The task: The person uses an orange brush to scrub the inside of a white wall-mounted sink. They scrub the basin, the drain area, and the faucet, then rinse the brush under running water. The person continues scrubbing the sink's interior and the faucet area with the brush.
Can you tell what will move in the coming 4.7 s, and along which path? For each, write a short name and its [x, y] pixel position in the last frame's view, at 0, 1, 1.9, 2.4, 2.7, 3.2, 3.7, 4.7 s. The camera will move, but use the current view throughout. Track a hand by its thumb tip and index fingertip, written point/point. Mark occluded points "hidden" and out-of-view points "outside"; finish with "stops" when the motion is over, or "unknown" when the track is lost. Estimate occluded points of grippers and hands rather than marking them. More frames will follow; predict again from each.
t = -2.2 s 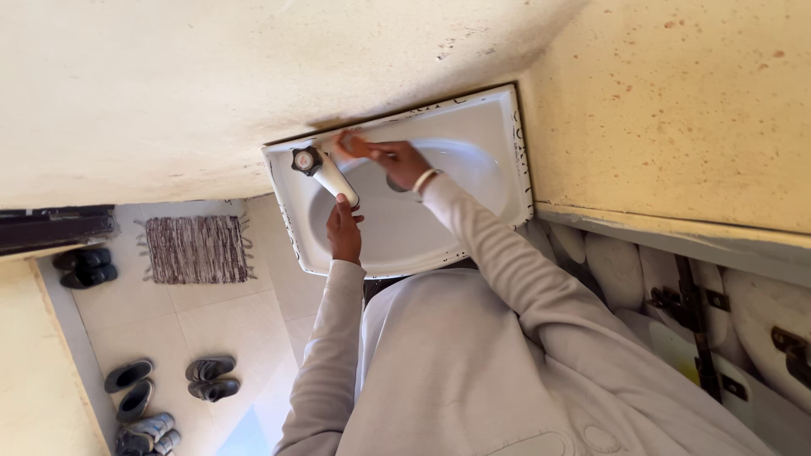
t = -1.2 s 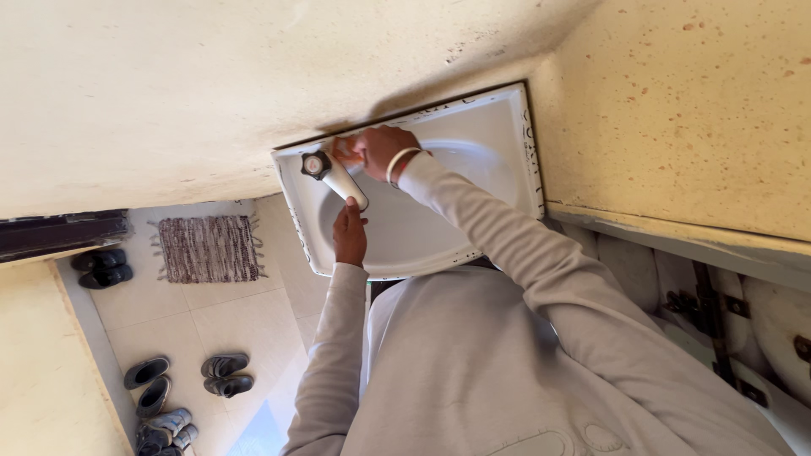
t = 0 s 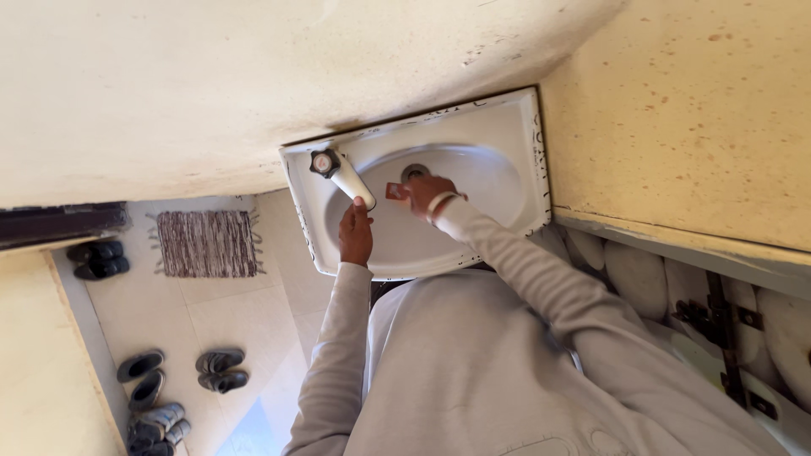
orange scrub brush: [402, 191] [411, 169] [388, 210] [427, 171] [366, 236] [354, 221] [395, 196] [381, 241]
left hand: [359, 199]/[365, 202] [343, 169]/[339, 139] [340, 142]/[329, 153] [335, 177]/[347, 145] [338, 177]/[341, 139] [339, 178]/[342, 147] [340, 179]/[341, 150] [339, 173]/[335, 137]
right hand: [409, 196]/[404, 189] [435, 171]/[424, 172] [410, 204]/[403, 214] [437, 192]/[431, 178] [392, 230]/[379, 232] [372, 220]/[363, 220] [409, 204]/[399, 196] [405, 240]/[392, 234]

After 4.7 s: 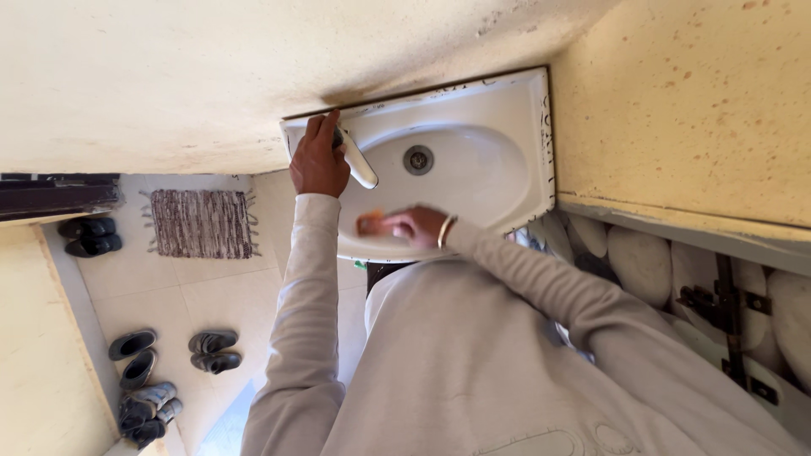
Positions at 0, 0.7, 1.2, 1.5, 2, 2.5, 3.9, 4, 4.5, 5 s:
orange scrub brush: [379, 224] [419, 193] [422, 225] [443, 204] [469, 210] [489, 162] [412, 175] [429, 163] [432, 170] [427, 170]
right hand: [403, 223]/[390, 218] [433, 200]/[424, 195] [443, 224]/[432, 222] [458, 203]/[451, 202] [484, 212]/[474, 209] [501, 175]/[490, 171] [424, 190]/[413, 180] [442, 177]/[433, 167] stops

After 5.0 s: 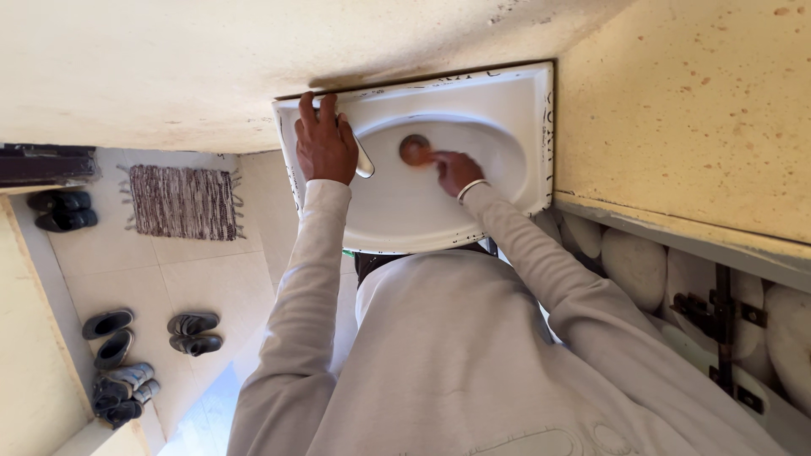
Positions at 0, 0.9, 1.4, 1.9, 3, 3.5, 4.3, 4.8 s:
orange scrub brush: [426, 156] [423, 157] [416, 148] [427, 142] [427, 136] [411, 159] [419, 154] [418, 155]
right hand: [440, 166]/[429, 157] [432, 168]/[425, 157] [426, 159]/[420, 146] [439, 148]/[432, 139] [439, 141]/[437, 135] [423, 163]/[420, 158] stops

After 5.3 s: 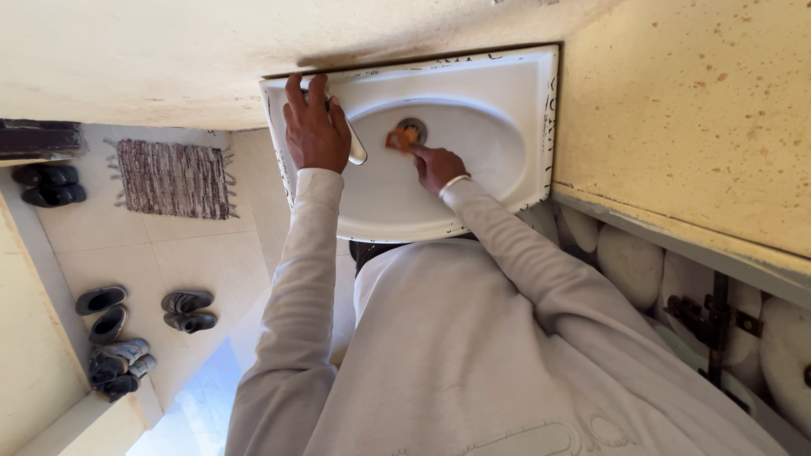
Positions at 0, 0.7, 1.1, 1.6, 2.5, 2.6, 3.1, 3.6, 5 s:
orange scrub brush: [407, 144] [436, 127] [416, 157] [432, 137] [436, 137] [436, 134] [433, 133] [400, 189] [342, 174]
left hand: [332, 102]/[325, 79] [332, 104]/[324, 76] [335, 104]/[326, 77] [337, 105]/[326, 75] [339, 107]/[327, 79] [338, 108]/[328, 78] [338, 107]/[328, 78] [298, 151]/[293, 134] [301, 210]/[297, 213]
right hand: [419, 162]/[410, 148] [444, 141]/[454, 141] [435, 160]/[424, 152] [446, 145]/[441, 136] [452, 148]/[445, 138] [449, 146]/[444, 136] [448, 133]/[444, 128] [421, 189]/[411, 182] [360, 181]/[350, 173]

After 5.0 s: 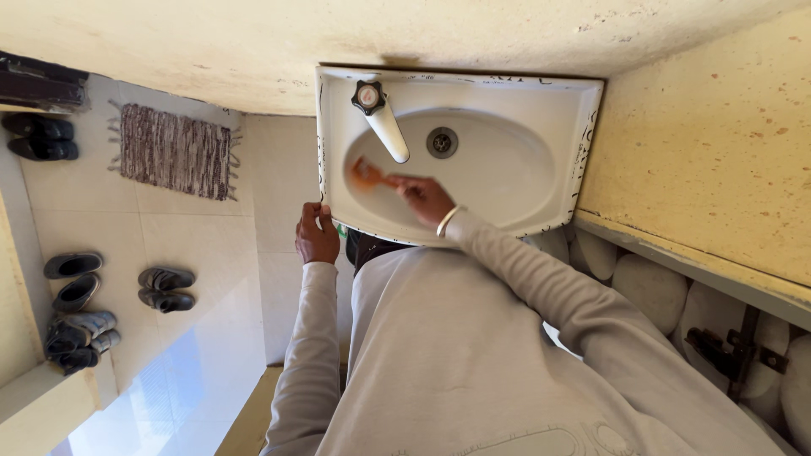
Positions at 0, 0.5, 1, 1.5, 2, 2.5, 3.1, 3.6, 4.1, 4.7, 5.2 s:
orange scrub brush: [379, 179] [346, 134] [359, 210] [367, 199] [424, 201] [413, 182] [443, 194] [416, 210] [427, 219] [474, 215] [504, 217]
right hand: [395, 188]/[386, 179] [362, 168]/[357, 137] [390, 222]/[374, 210] [385, 215]/[375, 198] [433, 213]/[426, 200] [422, 193]/[414, 180] [445, 218]/[427, 198] [437, 223]/[419, 210] [451, 231]/[436, 213] [478, 232]/[466, 214] [504, 237]/[499, 222]

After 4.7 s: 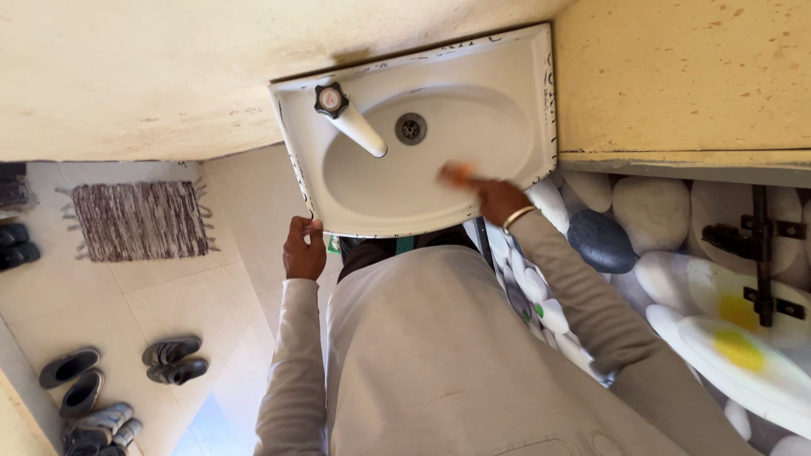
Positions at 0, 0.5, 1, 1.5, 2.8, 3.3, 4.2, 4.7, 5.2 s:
orange scrub brush: [468, 182] [496, 175] [495, 200] [536, 192] [493, 187] [470, 201] [463, 199] [505, 169] [461, 180]
left hand: [318, 219]/[311, 225] [317, 219]/[310, 226] [317, 218]/[309, 225] [315, 218]/[309, 225] [312, 213]/[306, 222] [314, 215]/[306, 223] [312, 215]/[306, 223] [312, 217]/[305, 224] [418, 213]/[416, 209]
right hand: [476, 198]/[459, 184] [502, 195]/[493, 182] [520, 211]/[512, 192] [539, 216]/[531, 198] [503, 221]/[500, 228] [500, 228]/[496, 235] [491, 226]/[487, 233] [513, 209]/[506, 212] [447, 229]/[446, 213]

